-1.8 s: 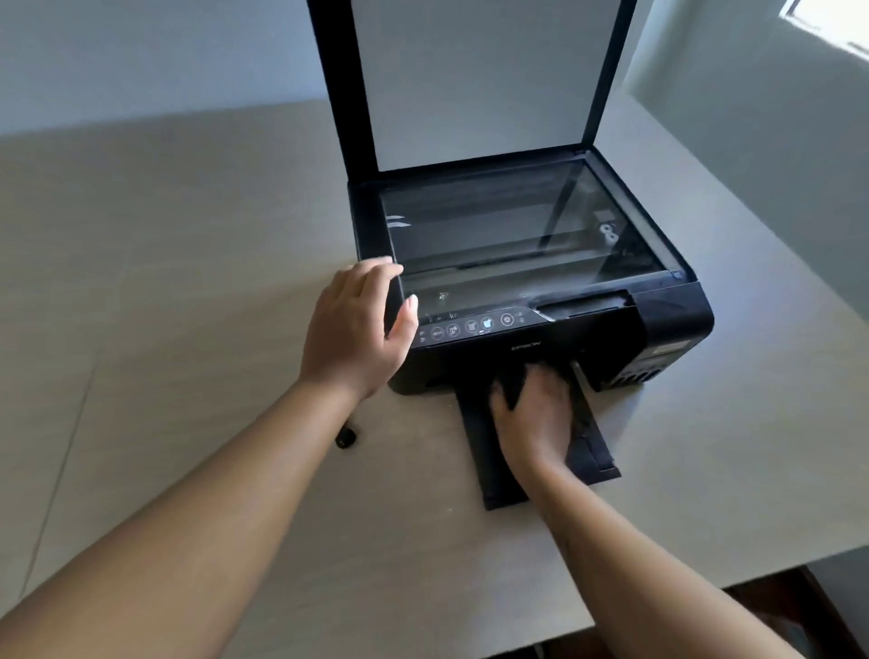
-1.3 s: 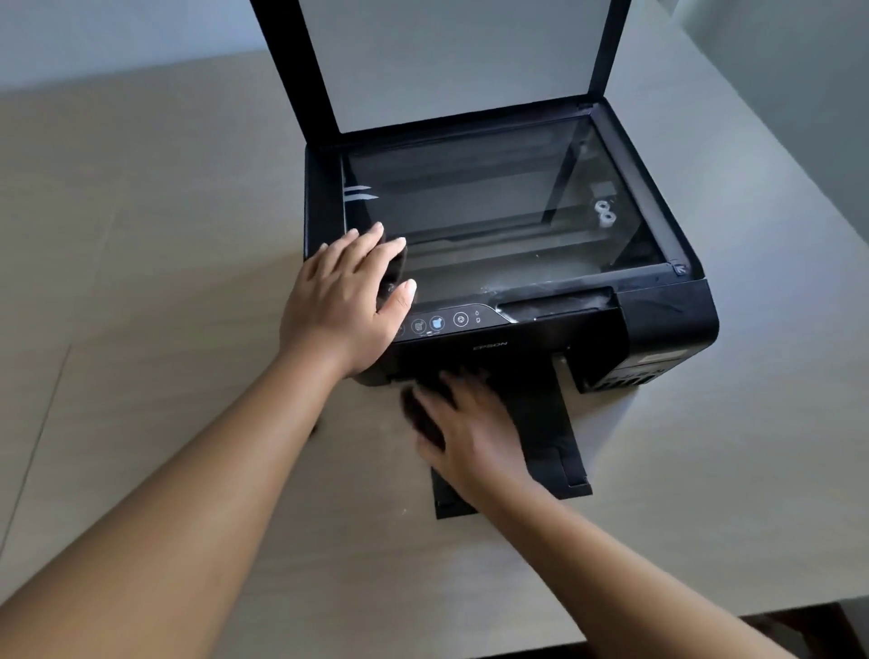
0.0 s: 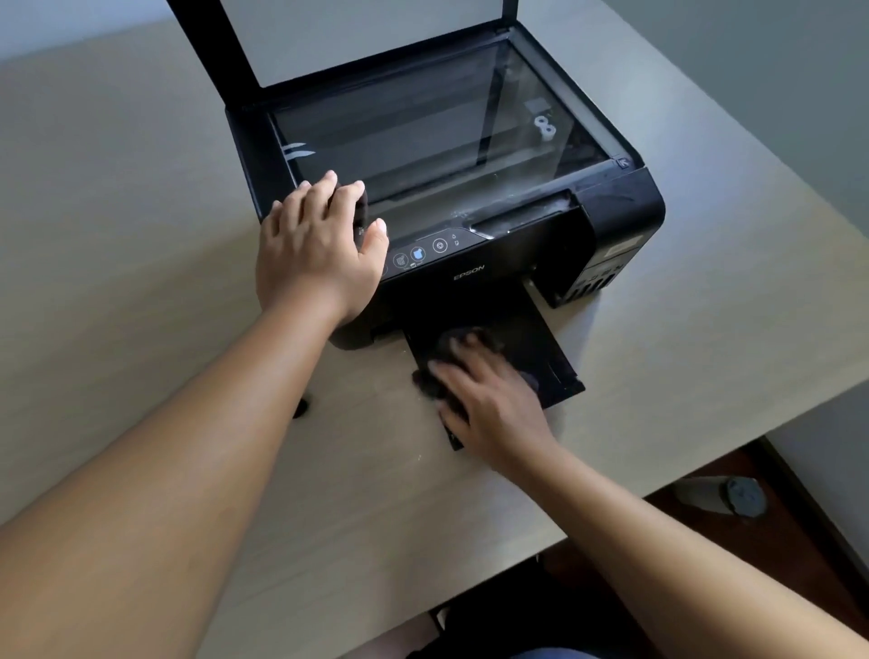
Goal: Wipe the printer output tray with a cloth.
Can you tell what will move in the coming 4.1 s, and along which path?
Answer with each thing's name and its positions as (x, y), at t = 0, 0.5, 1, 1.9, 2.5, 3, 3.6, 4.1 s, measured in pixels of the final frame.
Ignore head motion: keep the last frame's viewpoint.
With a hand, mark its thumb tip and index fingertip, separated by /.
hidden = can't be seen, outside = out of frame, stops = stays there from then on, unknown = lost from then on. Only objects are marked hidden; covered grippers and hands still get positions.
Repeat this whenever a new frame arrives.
dark gray cloth: (455, 367) (486, 378) (462, 359) (432, 369) (457, 394) (437, 378) (488, 364) (506, 368)
right hand: (448, 401)/(441, 364) (474, 418)/(459, 380) (462, 393)/(444, 359) (440, 408)/(414, 375) (471, 425)/(439, 393) (445, 416)/(421, 377) (492, 401)/(500, 337) (547, 395)/(550, 355)

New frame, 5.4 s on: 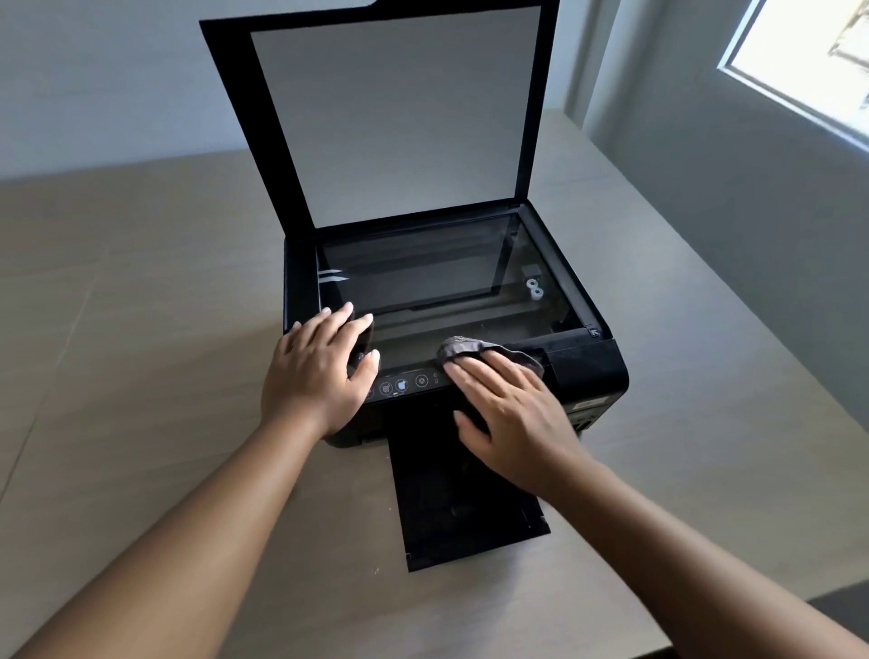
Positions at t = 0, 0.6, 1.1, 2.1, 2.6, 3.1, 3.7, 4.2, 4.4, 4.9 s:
dark gray cloth: (486, 359) (496, 367) (535, 360) (548, 374) (552, 406) (374, 560) outside (130, 645) (158, 620) outside
left hand: (370, 353)/(366, 318) (371, 353)/(365, 319) (371, 353)/(365, 319) (371, 355)/(366, 320) (381, 364)/(372, 330) (329, 520)/(315, 521) outside outside outside/(84, 646) outside
right hand: (463, 413)/(457, 365) (442, 409)/(450, 370) (512, 384)/(517, 360) (540, 386)/(540, 344) (546, 394)/(536, 383) (387, 479)/(366, 476) outside/(6, 533) (193, 527)/(209, 497) (240, 575)/(286, 539) outside

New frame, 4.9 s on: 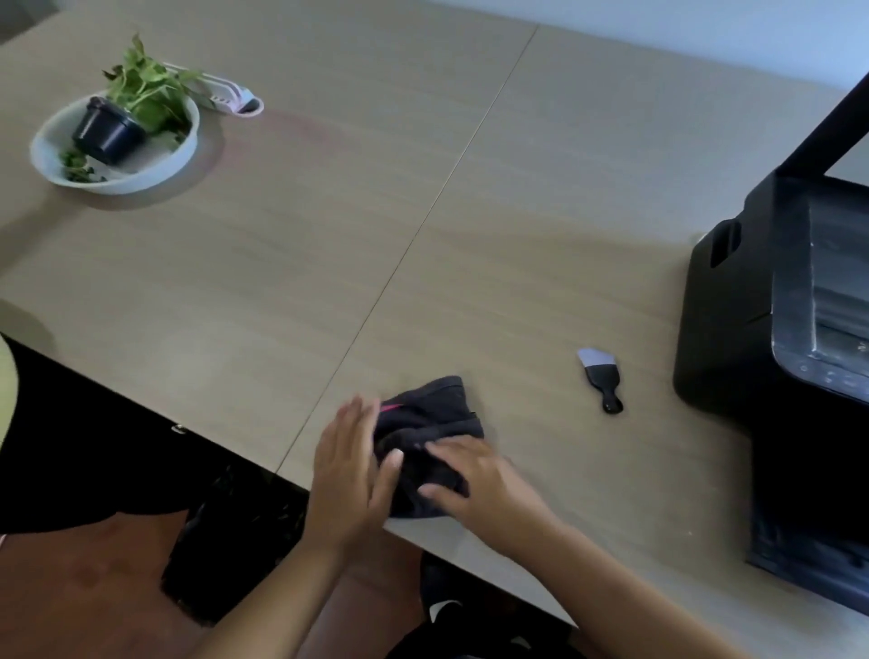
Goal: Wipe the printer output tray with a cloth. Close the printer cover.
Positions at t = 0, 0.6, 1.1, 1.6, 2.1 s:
dark gray cloth: (424, 442) (449, 466) hidden hidden hidden
black printer cover with white underside: (838, 136) (838, 136) (838, 136) (837, 143) (822, 237)
left hand: (396, 446)/(372, 401) (474, 416)/(472, 396) outside outside outside
right hand: (424, 481)/(427, 443) (574, 393)/(582, 403) outside outside outside

